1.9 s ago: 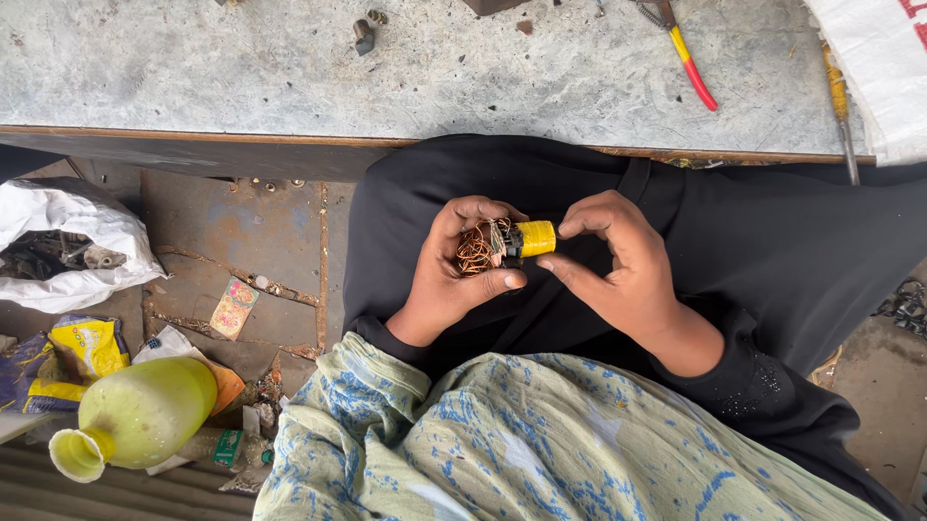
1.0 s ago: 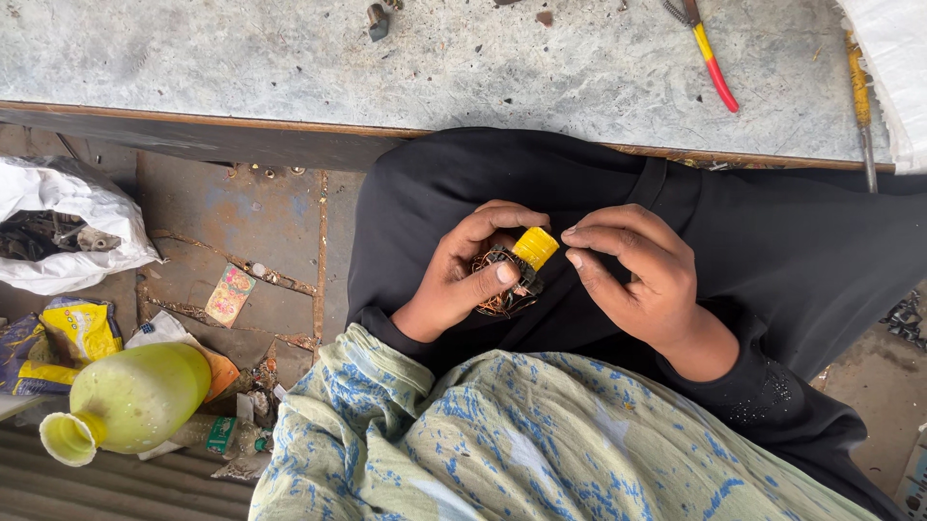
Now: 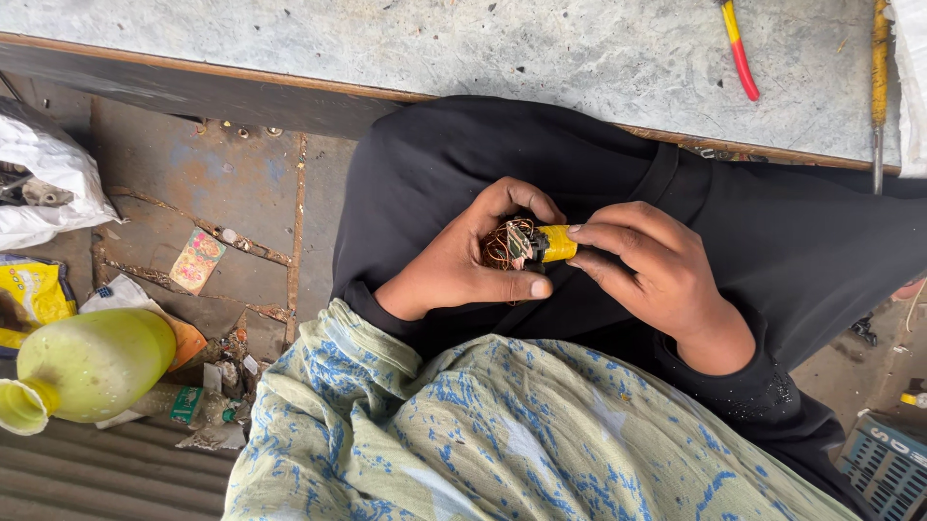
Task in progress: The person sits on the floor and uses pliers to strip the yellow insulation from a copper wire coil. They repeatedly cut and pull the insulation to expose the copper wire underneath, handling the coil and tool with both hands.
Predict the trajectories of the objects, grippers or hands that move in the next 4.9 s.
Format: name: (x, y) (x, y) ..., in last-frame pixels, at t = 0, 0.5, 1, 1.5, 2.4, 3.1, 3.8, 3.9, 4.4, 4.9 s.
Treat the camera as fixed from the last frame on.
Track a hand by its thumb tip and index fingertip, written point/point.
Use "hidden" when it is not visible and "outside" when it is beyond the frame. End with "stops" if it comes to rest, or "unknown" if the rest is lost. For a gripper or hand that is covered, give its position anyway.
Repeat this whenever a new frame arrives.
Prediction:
yellow-taped copper wire coil: (545, 243) (548, 264) (543, 275) (556, 260) (552, 222) (552, 217) (554, 218) (555, 219) (545, 221) (552, 229)
left hand: (545, 288)/(547, 218) (536, 282)/(555, 245) (536, 277)/(553, 251) (548, 286)/(558, 243) (562, 263)/(556, 204) (559, 258)/(553, 199) (564, 260)/(554, 203) (565, 263)/(555, 205) (563, 270)/(542, 207) (546, 246)/(556, 196)
right hand: (571, 259)/(578, 230) (578, 271)/(580, 260) (560, 285)/(576, 281) (575, 277)/(584, 260) (568, 240)/(583, 222) (559, 235)/(575, 225) (561, 232)/(582, 224) (563, 231)/(587, 218) (572, 232)/(586, 209) (579, 230)/(588, 210)

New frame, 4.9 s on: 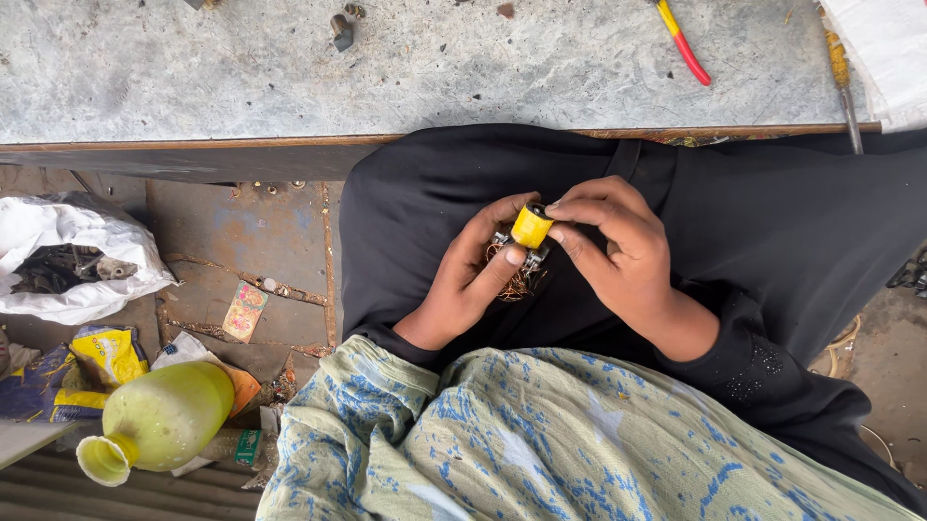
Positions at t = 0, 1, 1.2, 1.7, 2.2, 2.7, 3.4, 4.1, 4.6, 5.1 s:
yellow-taped copper wire coil: (527, 234) (524, 254) (522, 248) (523, 246) (524, 246) (527, 250) (522, 242) (534, 248) (591, 230) (592, 199)
left hand: (521, 252)/(528, 202) (534, 265)/(529, 227) (533, 264)/(527, 226) (532, 263)/(531, 223) (533, 266)/(534, 222) (534, 264)/(536, 222) (533, 266)/(530, 217) (543, 264)/(540, 223) (583, 262)/(579, 223) (575, 255)/(567, 219)
right hand: (555, 232)/(557, 211) (543, 249)/(553, 234) (543, 244)/(552, 230) (546, 248)/(547, 231) (556, 238)/(544, 227) (552, 246)/(553, 242) (550, 250)/(552, 233) (556, 249)/(570, 235) (571, 201)/(580, 201) (634, 179)/(640, 180)

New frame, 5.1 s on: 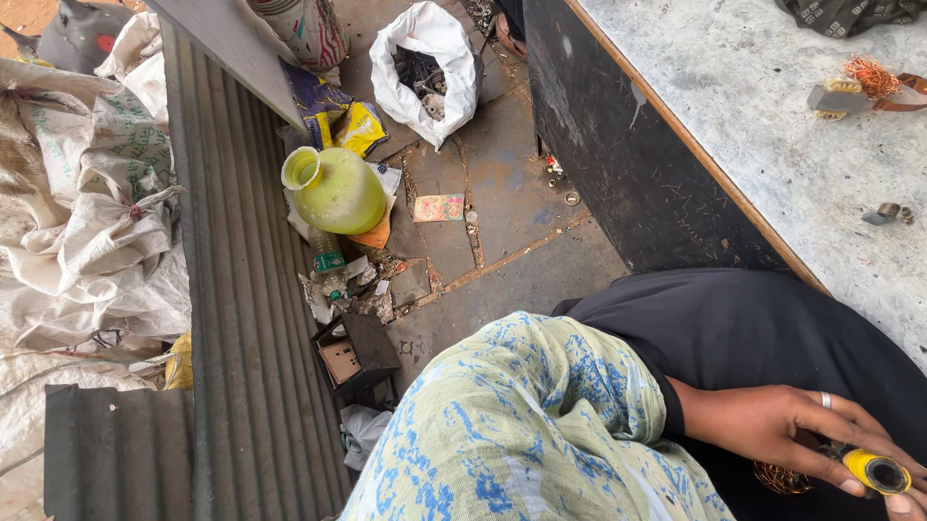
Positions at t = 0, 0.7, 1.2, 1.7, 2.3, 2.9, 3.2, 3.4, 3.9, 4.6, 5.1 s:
yellow-taped copper wire coil: (866, 467) (886, 479) (875, 471) (878, 472) (905, 443) (913, 444) (915, 434) outside outside (896, 413) (894, 405)
left hand: (843, 485)/(886, 462) (863, 499)/(911, 482) (862, 494)/(913, 474) (862, 487)/(912, 470) (896, 460)/outside (919, 426)/outside (919, 413)/outside (908, 470)/outside (911, 447)/outside (888, 374)/(900, 401) (896, 398)/(885, 388)
right hand: (882, 493)/(887, 500) (896, 481)/(895, 486) (889, 484)/(884, 487) (880, 497)/(895, 507) (924, 473)/outside outside outside outside outside outside (863, 489)/outside

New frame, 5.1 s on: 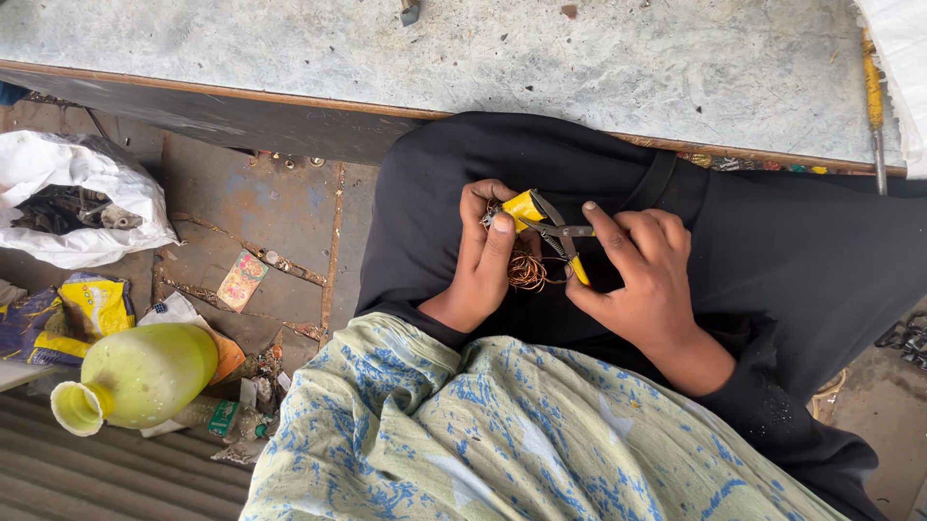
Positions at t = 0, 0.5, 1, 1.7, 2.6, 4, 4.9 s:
yellow-taped copper wire coil: (516, 213) (519, 215) (541, 232) (535, 249) (553, 247) (540, 237) (540, 238)
pliers with red and yellow handles: (577, 242) (592, 241) (611, 255) (592, 278) (579, 317) (580, 328) (579, 331)
left hand: (502, 216)/(510, 198) (505, 216)/(514, 200) (529, 236)/(541, 213) (530, 218)/(541, 220) (546, 209)/(571, 223) (524, 201)/(568, 211) (524, 200)/(568, 210)
right hand: (572, 271)/(587, 210) (579, 260)/(584, 215) (595, 290)/(607, 228) (586, 313)/(589, 248) (620, 297)/(619, 242) (634, 326)/(587, 297) (629, 325)/(585, 297)

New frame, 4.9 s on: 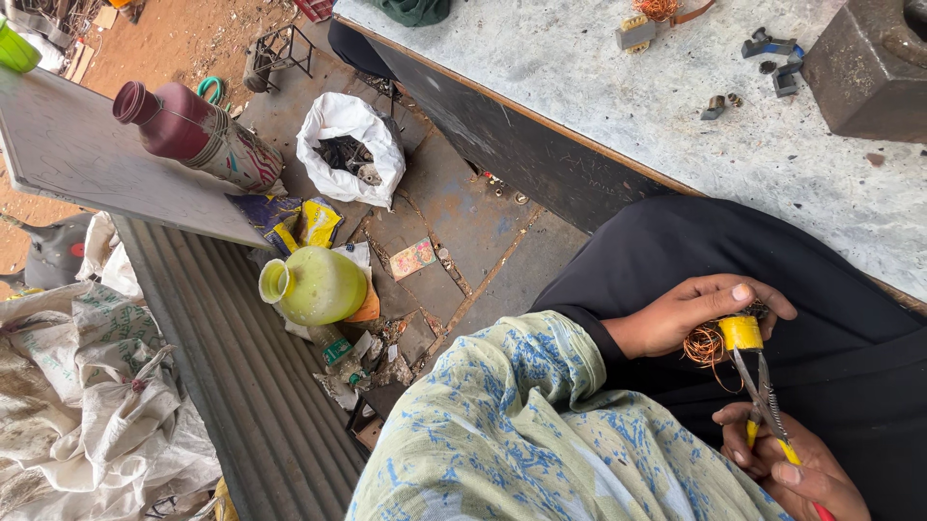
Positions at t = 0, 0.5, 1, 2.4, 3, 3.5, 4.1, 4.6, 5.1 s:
yellow-taped copper wire coil: (739, 329) (740, 332) (739, 359) (760, 344) (771, 334) (754, 295) (752, 296) (747, 292) (723, 299)
pliers with red and yellow handles: (768, 420) (775, 420) (775, 418) (770, 402) (789, 394) (775, 406) (770, 409) (762, 405) (738, 407)
left hand: (745, 288)/(779, 319) (752, 297)/(781, 326) (761, 364)/(773, 359) (768, 317)/(795, 322) (776, 360)/(795, 311) (742, 290)/(772, 269) (743, 274)/(778, 266) (739, 274)/(773, 259) (727, 285)/(761, 269)
right hand: (780, 465)/(728, 418) (788, 468)/(729, 410) (797, 459)/(728, 414) (760, 459)/(725, 390) (773, 446)/(736, 371) (766, 466)/(726, 385) (764, 467)/(719, 394) (761, 466)/(711, 393) (745, 467)/(689, 401)

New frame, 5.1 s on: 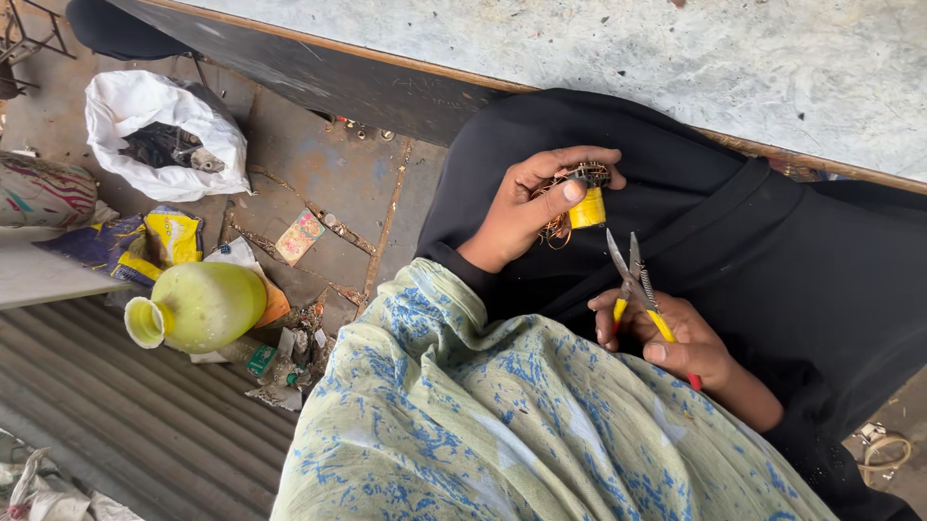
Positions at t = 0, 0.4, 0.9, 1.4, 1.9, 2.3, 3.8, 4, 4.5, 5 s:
left hand: (581, 188)/(613, 155) (585, 191)/(615, 156) (590, 195)/(619, 157) (592, 200)/(621, 161) (589, 195)/(616, 155) (596, 215)/(619, 175) (581, 179)/(618, 173) (582, 183)/(618, 173) (582, 190)/(613, 155) (591, 197)/(612, 157)
right hand: (653, 353)/(594, 305) (658, 352)/(594, 309) (664, 352)/(597, 313) (673, 348)/(602, 321) (637, 347)/(597, 305) (655, 345)/(619, 321) (638, 353)/(604, 321) (640, 353)/(606, 322) (662, 345)/(614, 323) (633, 337)/(611, 319)

